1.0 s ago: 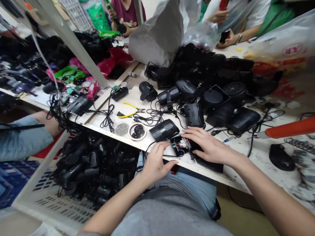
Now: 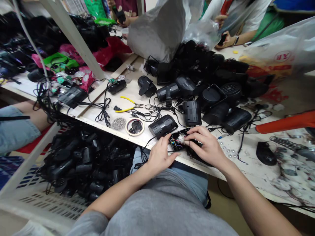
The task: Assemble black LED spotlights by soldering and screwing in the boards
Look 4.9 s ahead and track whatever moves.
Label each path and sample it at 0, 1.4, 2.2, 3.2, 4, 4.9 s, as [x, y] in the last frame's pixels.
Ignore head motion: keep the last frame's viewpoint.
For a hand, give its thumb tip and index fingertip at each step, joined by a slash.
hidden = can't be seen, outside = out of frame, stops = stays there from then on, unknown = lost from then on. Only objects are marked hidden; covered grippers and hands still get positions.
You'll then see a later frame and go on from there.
small green circuit board: [176, 141] hidden hidden hidden hidden [179, 146]
left hand: [178, 152]/[171, 134] [180, 142]/[180, 144] [176, 142]/[178, 140] [183, 152]/[182, 154] [179, 142]/[178, 141] [173, 155]/[171, 156]
right hand: [187, 139]/[185, 140] [188, 150]/[186, 145] [188, 148]/[185, 145] [187, 149]/[181, 146] [191, 148]/[185, 144] [190, 148]/[188, 140]

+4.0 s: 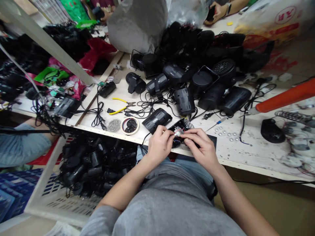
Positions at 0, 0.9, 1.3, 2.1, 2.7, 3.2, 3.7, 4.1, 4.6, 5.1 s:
small green circuit board: hidden [174, 139] [180, 145] [195, 142] [190, 148] [194, 143] [200, 138] [200, 144] [191, 148] [188, 148]
grey and black soldering iron: hidden hidden hidden hidden hidden hidden hidden outside outside [271, 197]
left hand: [173, 135]/[173, 133] [169, 148]/[168, 150] [173, 156]/[173, 157] [185, 164]/[183, 166] [185, 146]/[185, 145] [181, 147]/[184, 149] [197, 147]/[193, 143] [204, 147]/[189, 144] [194, 151]/[185, 148] [191, 150]/[185, 149]
right hand: [186, 138]/[179, 136] [185, 139]/[181, 131] [187, 139]/[184, 137] [195, 139]/[195, 136] [190, 146]/[188, 144] [194, 140]/[192, 138] [200, 133]/[196, 133] [213, 138]/[210, 138] outside [227, 181]/[231, 175]

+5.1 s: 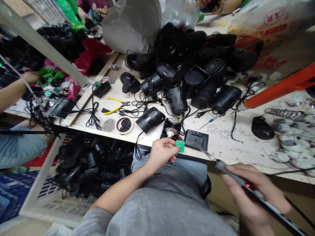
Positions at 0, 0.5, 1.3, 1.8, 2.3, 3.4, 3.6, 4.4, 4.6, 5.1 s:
grey and black soldering iron: [251, 189] [228, 183] [226, 182] [240, 185] [273, 187] [265, 185] [249, 183] [205, 169] [206, 168] [209, 172]
left hand: [183, 148]/[177, 146] [182, 149]/[178, 147] [182, 149]/[178, 148] [184, 149]/[178, 148] [183, 147]/[181, 147] [170, 139]/[172, 138] [173, 135]/[179, 133] [179, 127]/[180, 131] [179, 128]/[179, 133] [178, 130]/[179, 135]
right hand: [217, 177]/[220, 171] [205, 169]/[204, 166] [203, 169]/[203, 166] [213, 168]/[214, 165] [242, 168]/[249, 163] [233, 167]/[242, 160] [220, 166]/[224, 160] [190, 154]/[186, 148] [190, 156]/[185, 150] [193, 160]/[187, 156]

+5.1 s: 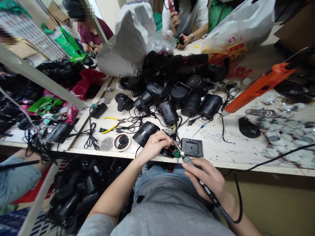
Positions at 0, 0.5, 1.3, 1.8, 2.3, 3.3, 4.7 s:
open black spotlight housing with wiring: [168, 144] [168, 143] [168, 143] [170, 141] [169, 142] [171, 140] [176, 140]
grey and black soldering iron: [199, 178] [200, 179] [199, 178] [191, 153] [203, 142] [266, 166] [229, 142]
black soldering iron stand with coil: [250, 126] [250, 126] [250, 126] [250, 126] [250, 126] [250, 126] [221, 136]
left hand: [172, 141]/[174, 145] [172, 141]/[173, 146] [172, 141]/[173, 146] [174, 143]/[174, 150] [175, 141]/[175, 148] [176, 141]/[175, 141] [188, 136]/[187, 138]
right hand: [189, 168]/[183, 166] [189, 169]/[182, 166] [190, 169]/[184, 167] [182, 144]/[175, 140] [193, 133]/[191, 129] [246, 151]/[253, 149] [217, 138]/[227, 134]

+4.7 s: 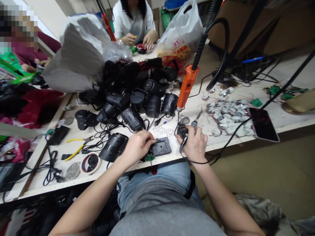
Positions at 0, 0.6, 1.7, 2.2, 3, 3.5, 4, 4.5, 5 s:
open black spotlight housing with wiring: [144, 146] [141, 150] [159, 129] [163, 129] stops
grey and black soldering iron: [188, 133] [196, 147] [200, 157] [212, 166] [209, 165] [208, 164] [208, 163] [208, 161] [211, 160]
left hand: [152, 139]/[152, 141] [147, 142]/[147, 145] [175, 132]/[173, 136] [177, 131]/[175, 138] stops
right hand: [179, 133]/[186, 127] [185, 144]/[189, 138] [191, 149]/[190, 143] [199, 156]/[198, 149] [198, 156]/[196, 149] [198, 154]/[195, 149] [198, 152]/[194, 147] [197, 149]/[193, 146] [198, 149]/[192, 146]

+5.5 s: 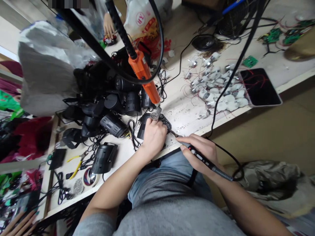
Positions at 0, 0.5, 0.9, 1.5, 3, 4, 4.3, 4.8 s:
open black spotlight housing with wiring: [147, 126] [147, 126] [147, 126] [146, 126] [147, 125] [140, 124] [135, 127] [138, 131]
grey and black soldering iron: [199, 155] [194, 155] [192, 156] [194, 156] [193, 155] [195, 158] [189, 160] [183, 166]
left hand: [162, 126]/[163, 133] [163, 126]/[163, 133] [161, 128]/[163, 133] [161, 128]/[162, 132] [162, 129]/[163, 133] [148, 127]/[150, 129] [140, 132]/[142, 132] [133, 136]/[132, 132]
right hand: [183, 144]/[176, 141] [181, 145]/[173, 142] [180, 145]/[172, 143] [181, 146]/[174, 142] [181, 144]/[174, 142] [180, 145]/[172, 144] [174, 149]/[167, 147] [170, 152]/[163, 150]

